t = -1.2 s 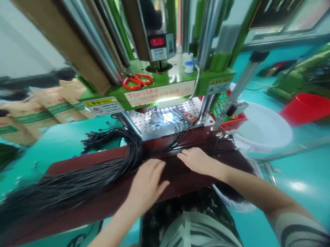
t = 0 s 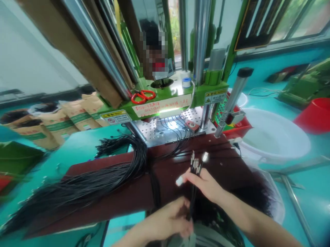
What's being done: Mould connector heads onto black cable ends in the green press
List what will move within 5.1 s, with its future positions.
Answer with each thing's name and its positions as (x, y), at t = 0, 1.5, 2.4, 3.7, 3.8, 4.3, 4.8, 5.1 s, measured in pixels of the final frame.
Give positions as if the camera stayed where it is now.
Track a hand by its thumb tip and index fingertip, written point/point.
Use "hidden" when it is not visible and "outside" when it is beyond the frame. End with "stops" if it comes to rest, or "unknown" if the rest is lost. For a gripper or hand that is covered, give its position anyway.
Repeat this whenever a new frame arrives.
bunch of black cables with bare metal plugs: (193, 196) (184, 205) (195, 208) (192, 206) (194, 204) (195, 205) stops
long metal connector jig bar: hidden (194, 143) (202, 148) (202, 149) (201, 149) (199, 158) (200, 155) (197, 156)
left hand: (195, 221)/(191, 212) (185, 163)/(186, 168) (215, 173)/(210, 176) (194, 159)/(194, 163) (200, 162)/(198, 168) (204, 167)/(202, 175) (197, 163)/(197, 169) (198, 165)/(198, 173)
right hand: (186, 174)/(183, 182) (206, 147)/(203, 147) (214, 166)/(208, 165) (215, 165)/(211, 159) (215, 166)/(211, 160) (212, 171)/(206, 163) stops

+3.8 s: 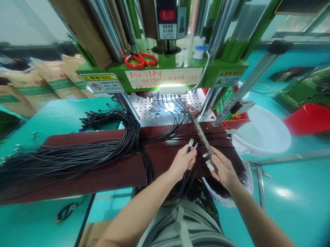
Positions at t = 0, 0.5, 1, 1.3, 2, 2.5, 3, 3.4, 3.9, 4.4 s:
long metal connector jig bar: (202, 135) (197, 144) (199, 141) (196, 142) (195, 143) (193, 144) (193, 145) (191, 148) (189, 149) (188, 151)
left hand: (198, 148)/(194, 153) (200, 153)/(196, 161) (193, 148)/(193, 154) (194, 151)/(192, 158) (186, 146)/(189, 152) (187, 148)/(185, 154) (186, 149)/(183, 155) (182, 146)/(182, 153) (179, 147)/(178, 155) (178, 147)/(177, 156)
right hand: (211, 154)/(207, 147) (207, 158)/(202, 150) (209, 156)/(204, 149) (208, 157)/(202, 151) (207, 157)/(200, 151) (206, 158)/(199, 151) (206, 159)/(198, 152) (205, 161)/(197, 152) (204, 160)/(196, 153) (204, 164)/(195, 154)

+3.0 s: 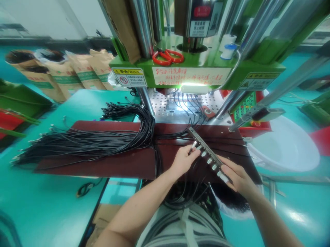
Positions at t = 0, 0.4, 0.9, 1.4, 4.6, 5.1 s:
bunch of black cables with bare metal plugs: (192, 189) (191, 190) (192, 190) (191, 191) (192, 170) (192, 170)
bunch of black cables with moulded heads: (188, 128) (188, 128) (188, 128) (188, 128) (189, 124) (195, 129)
long metal connector jig bar: (207, 148) (205, 151) (203, 151) (201, 153) (194, 151) (194, 151)
left hand: (199, 151)/(195, 156) (195, 148)/(195, 154) (193, 148)/(190, 156) (191, 147)/(189, 157) (190, 101)/(191, 102) (205, 114)/(205, 116)

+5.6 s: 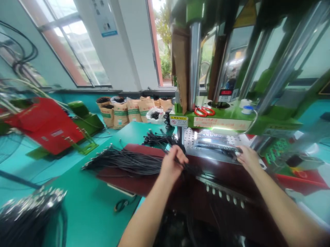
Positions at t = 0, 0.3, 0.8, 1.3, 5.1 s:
bunch of black cables with bare metal plugs: (222, 221) (222, 221) (222, 221) (225, 240) (216, 171)
bunch of black cables with moulded heads: (180, 161) (168, 141) hidden hidden hidden
long metal connector jig bar: (219, 147) (227, 158) (222, 159) (222, 159) hidden
left hand: (176, 144)/(177, 152) (154, 132)/(156, 134) (179, 154)/(175, 161) outside (211, 139)/(212, 139)
right hand: (236, 146)/(237, 147) (243, 162)/(242, 160) (248, 179)/(241, 176) (254, 196)/(245, 194) (211, 136)/(210, 136)

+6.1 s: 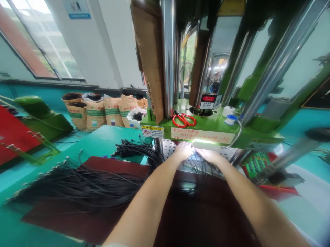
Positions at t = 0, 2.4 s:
bunch of black cables with bare metal plugs: (201, 177) (196, 184)
left hand: (194, 147)/(193, 144) (133, 238)/(130, 230)

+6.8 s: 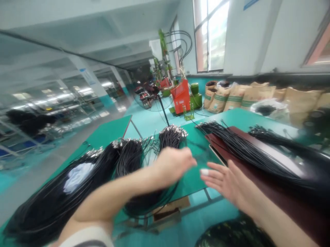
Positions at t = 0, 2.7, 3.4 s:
left hand: (192, 160)/(183, 165) (200, 118)/(197, 118) (243, 137)/(244, 138)

